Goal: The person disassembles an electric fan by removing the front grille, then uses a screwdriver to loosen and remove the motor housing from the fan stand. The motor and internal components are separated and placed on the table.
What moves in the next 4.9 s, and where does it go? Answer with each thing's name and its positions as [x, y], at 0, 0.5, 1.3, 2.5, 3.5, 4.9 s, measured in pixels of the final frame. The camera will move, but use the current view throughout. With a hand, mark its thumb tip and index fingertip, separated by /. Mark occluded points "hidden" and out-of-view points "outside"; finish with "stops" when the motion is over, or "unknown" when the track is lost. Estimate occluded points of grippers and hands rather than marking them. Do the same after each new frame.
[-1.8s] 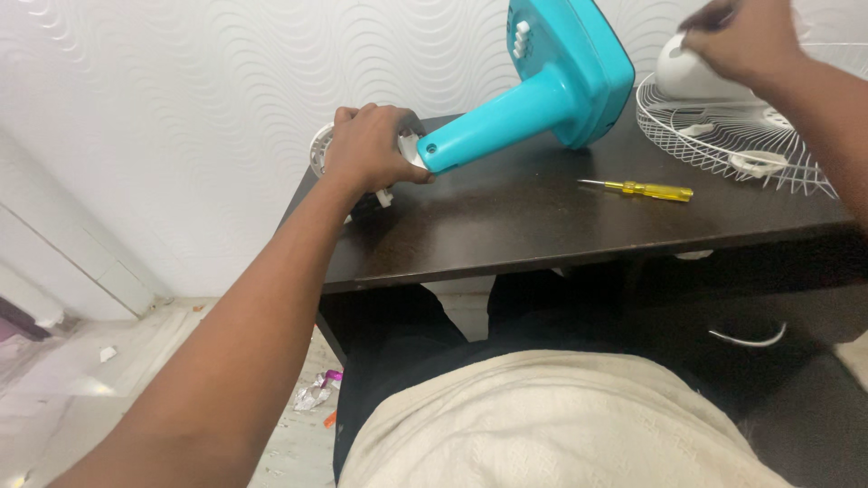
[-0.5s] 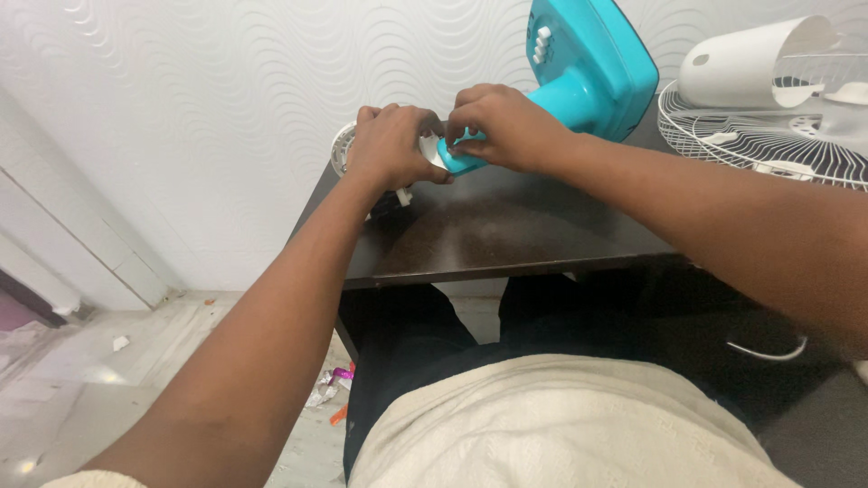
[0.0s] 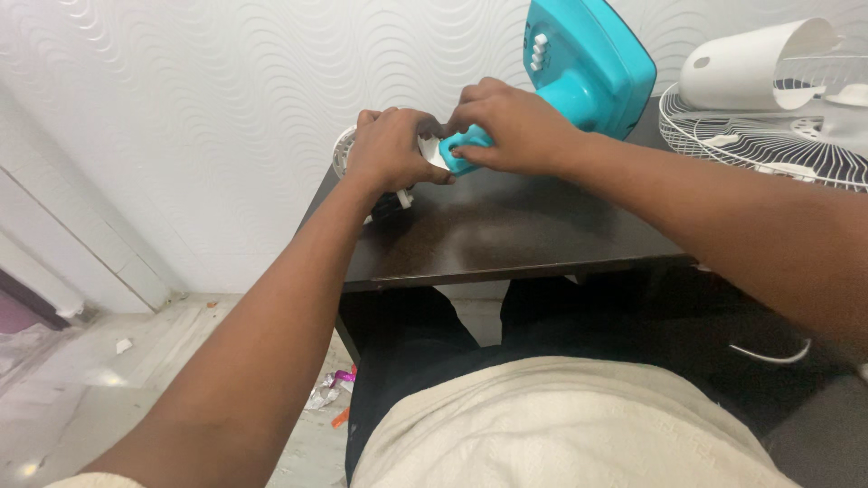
teal fan stand with motor: [556, 103] [555, 91] [548, 99] [527, 113] stops
left hand: [450, 189]/[439, 144] [446, 188]/[434, 146] [450, 181]/[445, 123] [648, 182]/[644, 165] [648, 149]/[657, 147] [454, 169]/[441, 129]
right hand: [463, 156]/[455, 139] [496, 177]/[445, 130] [481, 173]/[452, 124] [757, 190]/[779, 173] [746, 192]/[775, 173] [506, 163]/[507, 166]

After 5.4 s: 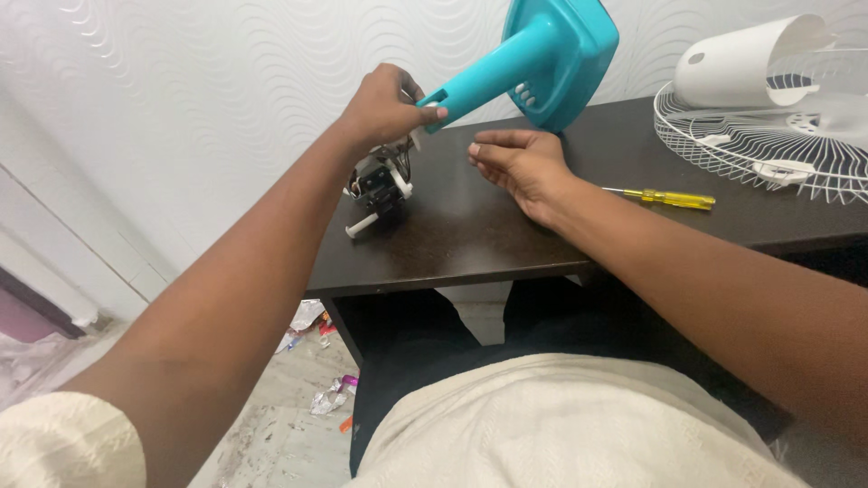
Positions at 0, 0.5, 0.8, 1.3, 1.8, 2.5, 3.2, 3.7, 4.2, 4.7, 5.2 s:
teal fan stand with motor: [505, 69] [510, 70] [513, 70] [514, 68] [513, 68] [516, 68] [517, 66] [518, 68] stops
right hand: [477, 149]/[479, 145] [442, 137]/[447, 135] [437, 130]/[445, 131] [440, 131]/[447, 134] [442, 131]/[446, 133] [449, 133]/[445, 138] [441, 131]/[442, 141] [439, 132]/[442, 149] [446, 129]/[442, 148] [452, 127]/[444, 140] [448, 130]/[434, 143]

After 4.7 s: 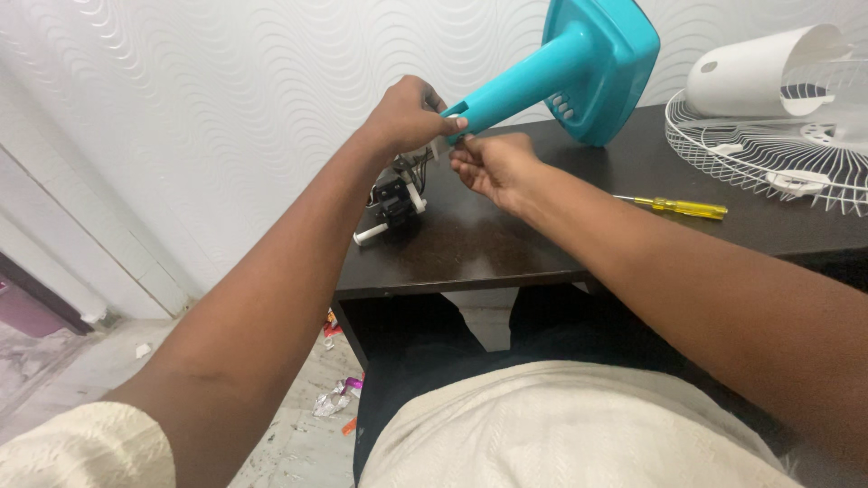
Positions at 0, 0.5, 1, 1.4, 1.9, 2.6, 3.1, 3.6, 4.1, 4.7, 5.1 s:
teal fan stand with motor: [536, 76] [539, 77] [538, 76] [537, 78] [537, 76] [560, 94] [558, 119] stops
yellow screwdriver: [674, 206] [674, 206] [674, 206] [674, 206] [674, 206] [621, 189] [587, 147] [579, 73] [483, 83] [478, 86] [456, 83]
left hand: [462, 129]/[441, 120] [465, 127]/[443, 120] [464, 129]/[441, 121] [464, 130]/[441, 122] [463, 130]/[440, 121] [474, 149]/[453, 125] [476, 172]/[459, 125] [481, 181]/[449, 150] [487, 184]/[457, 150] stops
right hand: [466, 134]/[458, 146] [462, 137]/[448, 150] [467, 140]/[457, 156] [460, 143]/[469, 158] [473, 147]/[461, 157] [630, 192]/[638, 173] [609, 153]/[594, 143] [566, 86]/[581, 63] [476, 69]/[480, 67] [466, 72]/[477, 69] [450, 51]/[436, 35]

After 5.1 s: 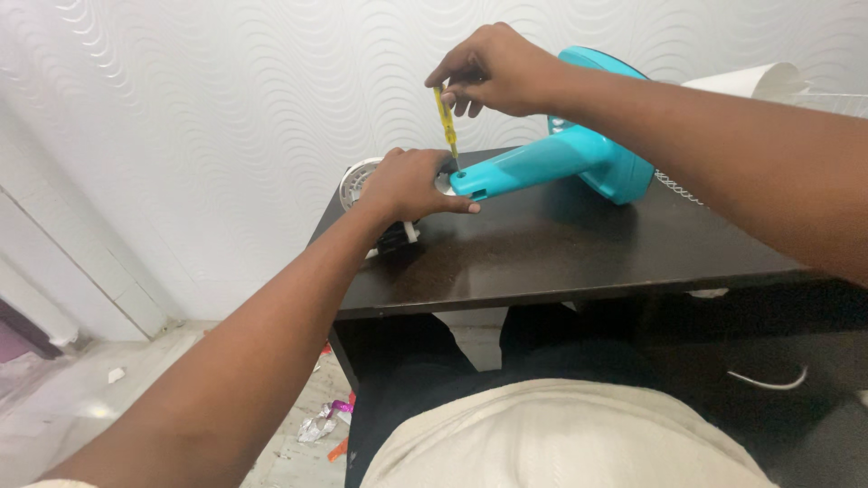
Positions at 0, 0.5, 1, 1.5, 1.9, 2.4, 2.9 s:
left hand: [477, 220]/[448, 182] [476, 209]/[446, 181] [464, 128]/[461, 120] [459, 127]/[445, 82] [465, 133]/[441, 85] [458, 134]/[442, 75] [450, 130]/[438, 69]
right hand: [441, 95]/[427, 80] [425, 97]/[460, 91] [456, 100]/[436, 93] [448, 101]/[486, 88] [435, 110]/[453, 91] [461, 99]/[456, 96] [459, 101]/[448, 93]

